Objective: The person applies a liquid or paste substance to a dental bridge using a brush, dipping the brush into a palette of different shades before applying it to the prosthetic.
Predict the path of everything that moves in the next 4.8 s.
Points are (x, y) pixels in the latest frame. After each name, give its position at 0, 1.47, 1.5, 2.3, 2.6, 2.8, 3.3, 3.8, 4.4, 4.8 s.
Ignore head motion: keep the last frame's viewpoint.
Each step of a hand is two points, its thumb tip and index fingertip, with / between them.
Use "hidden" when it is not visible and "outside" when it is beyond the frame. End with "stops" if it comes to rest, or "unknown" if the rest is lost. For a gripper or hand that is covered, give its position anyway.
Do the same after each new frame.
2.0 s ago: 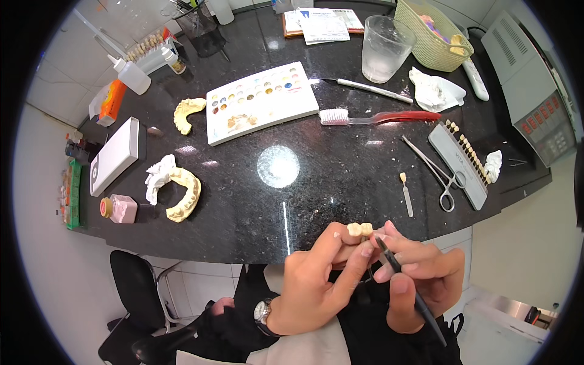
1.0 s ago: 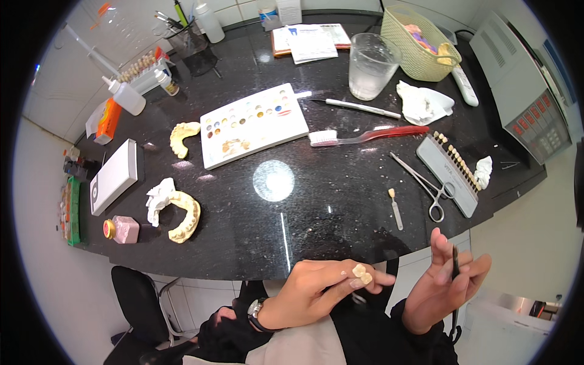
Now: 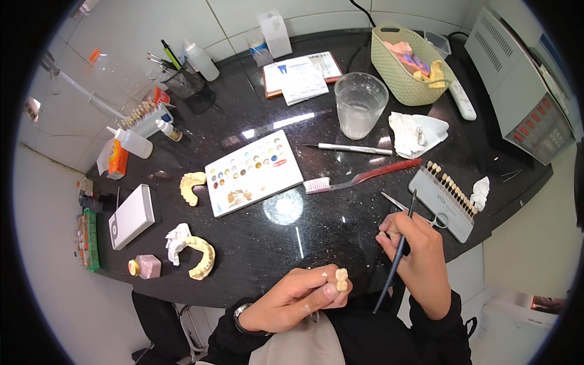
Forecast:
dental bridge clamped in forceps: (341, 279) (335, 294) (335, 293) (333, 295) (330, 281) stops
black-handled brush: (396, 257) (390, 271) (390, 271) (408, 288) (401, 303) (395, 305) (385, 313) stops
single tooth shade tab: hidden (378, 242) (379, 243) (372, 276) (360, 271) (354, 274) (341, 284) (337, 287) stops
left hand: (334, 286)/(341, 298) (328, 299)/(334, 301) (327, 298)/(332, 302) (327, 299)/(338, 296) (326, 287)/(336, 281) stops
right hand: (386, 240)/(396, 232) (395, 252)/(400, 247) (394, 252)/(399, 248) (372, 257)/(404, 260) (358, 275)/(395, 279) (349, 280)/(388, 284) (338, 290)/(380, 293) (330, 295)/(374, 299) (331, 295)/(375, 297) (331, 294)/(377, 295)

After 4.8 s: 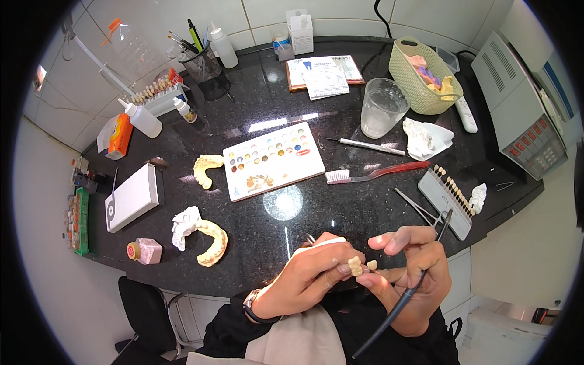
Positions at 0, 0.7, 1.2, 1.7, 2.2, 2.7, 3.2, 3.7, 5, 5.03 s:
dental bridge clamped in forceps: (355, 266) (338, 239) (321, 227) (319, 222) (331, 235) (328, 236) (321, 208) stops
black-handled brush: (409, 292) (391, 243) (401, 230) (444, 257) (396, 274) (386, 277) (365, 309) (369, 306) (364, 297) (364, 297)
single tooth shade tab: (371, 266) (371, 223) (373, 212) (365, 217) stops
left hand: (351, 268)/(359, 264) (334, 248)/(338, 258) (303, 245)/(299, 266) (305, 244)/(307, 262) (321, 258)/(312, 272) (315, 254)/(308, 273) (314, 233)/(338, 244) (312, 234)/(334, 247) (310, 240)/(342, 234) (310, 239)/(342, 234)
right hand: (361, 274)/(403, 273) (373, 231)/(390, 225) (382, 220)/(401, 212) (455, 237)/(435, 228) (376, 277)/(389, 254) (368, 275)/(388, 253) (344, 307)/(342, 289) (341, 297)/(348, 290) (348, 289)/(345, 276) (348, 289)/(344, 275)

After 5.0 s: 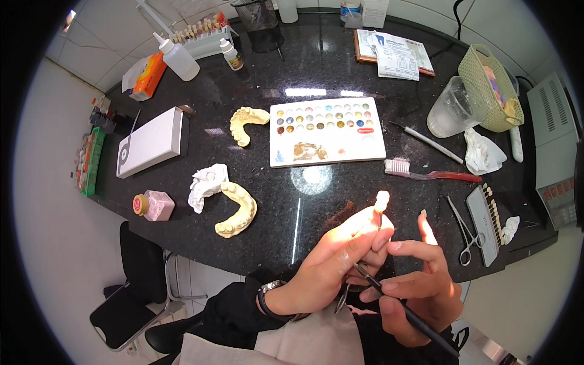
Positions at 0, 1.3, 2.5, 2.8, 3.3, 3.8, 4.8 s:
dental bridge clamped in forceps: (381, 202) (377, 245) (378, 251) (376, 250) (372, 249) (370, 251) (371, 240)
black-handled brush: (406, 311) (431, 309) (434, 319) (433, 314) (434, 318) (439, 319) (455, 305)
left hand: (364, 235)/(395, 235) (355, 254)/(363, 282) (363, 263)/(358, 279) (366, 259)/(357, 276) (358, 258)/(361, 271) (355, 258)/(358, 280) (356, 251)/(351, 276)
right hand: (389, 298)/(394, 285) (414, 303)/(434, 281) (398, 306)/(425, 285) (400, 304)/(423, 284) (396, 303)/(421, 282) (399, 302)/(423, 283) (418, 294)/(433, 276)

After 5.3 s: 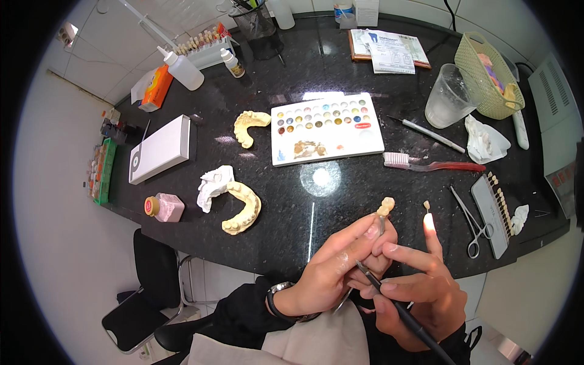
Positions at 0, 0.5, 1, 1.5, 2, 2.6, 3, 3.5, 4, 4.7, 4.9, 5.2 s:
dental bridge clamped in forceps: (385, 207) (387, 210) (386, 228) (384, 241) (379, 240) (382, 240) (383, 238) (379, 234) (379, 234) (384, 237) (387, 217) (386, 222)
black-handled brush: (405, 315) (410, 317) (449, 285) (444, 300) (443, 300) (449, 299) (449, 303) (433, 301) (435, 300) (459, 304) (403, 334) (386, 338)
left hand: (369, 225)/(381, 245) (371, 229)/(379, 251) (365, 246)/(363, 269) (360, 253)/(375, 273) (355, 249)/(385, 269) (359, 252)/(377, 275) (360, 248)/(373, 274) (357, 250)/(354, 272) (358, 248)/(355, 269) (367, 247)/(367, 273) (373, 236)/(378, 262) unknown
right hand: (374, 299)/(389, 291) (382, 302)/(397, 292) (430, 275)/(444, 258) (428, 280)/(443, 267) (423, 280)/(436, 266) (429, 276)/(436, 267) (419, 282)/(433, 270) (401, 290)/(419, 274) (403, 283)/(420, 271) (439, 294)/(458, 274) (382, 319)/(401, 314) (363, 320)/(375, 320)

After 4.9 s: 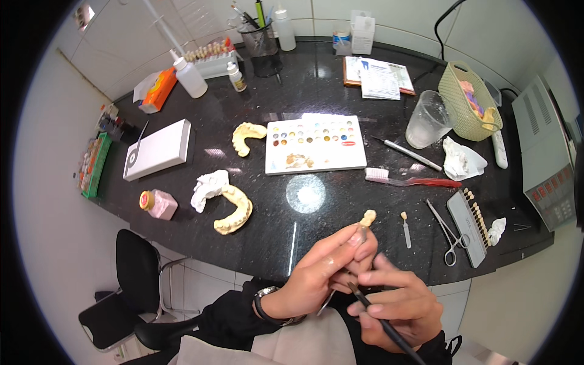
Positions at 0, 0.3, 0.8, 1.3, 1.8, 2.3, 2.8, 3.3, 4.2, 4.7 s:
dental bridge clamped in forceps: (367, 219) (365, 223) (362, 228) (362, 220) (374, 235) (379, 240) stops
black-handled brush: (385, 325) (369, 330) (378, 328) (436, 298) (438, 296) (419, 302) (408, 300) (411, 299) (416, 298) (416, 297)
right hand: (363, 312)/(381, 304) (346, 315)/(358, 310) (356, 313)/(371, 306) (434, 278)/(439, 264) (442, 270)/(441, 259) (415, 287)/(427, 275) (396, 282)/(411, 272) (391, 281)/(408, 270) (407, 281)/(418, 272) (393, 283)/(410, 271)

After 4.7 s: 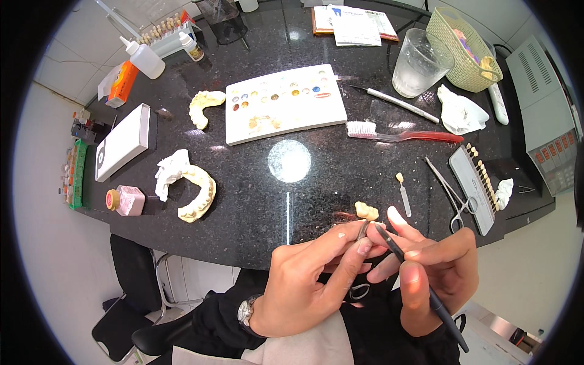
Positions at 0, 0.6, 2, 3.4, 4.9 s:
dental bridge clamped in forceps: (366, 212) (364, 208) (419, 198) stops
black-handled brush: (423, 287) (424, 285) (458, 241) (465, 250) (465, 252)
left hand: (364, 249)/(368, 224) (360, 245)/(363, 224) (419, 226)/(419, 217) (414, 227)/(416, 211) (414, 224)/(415, 207)
right hand: (393, 270)/(414, 254) (393, 261)/(407, 249) (431, 237)/(447, 217) (448, 231)/(455, 222) (435, 236)/(448, 221)

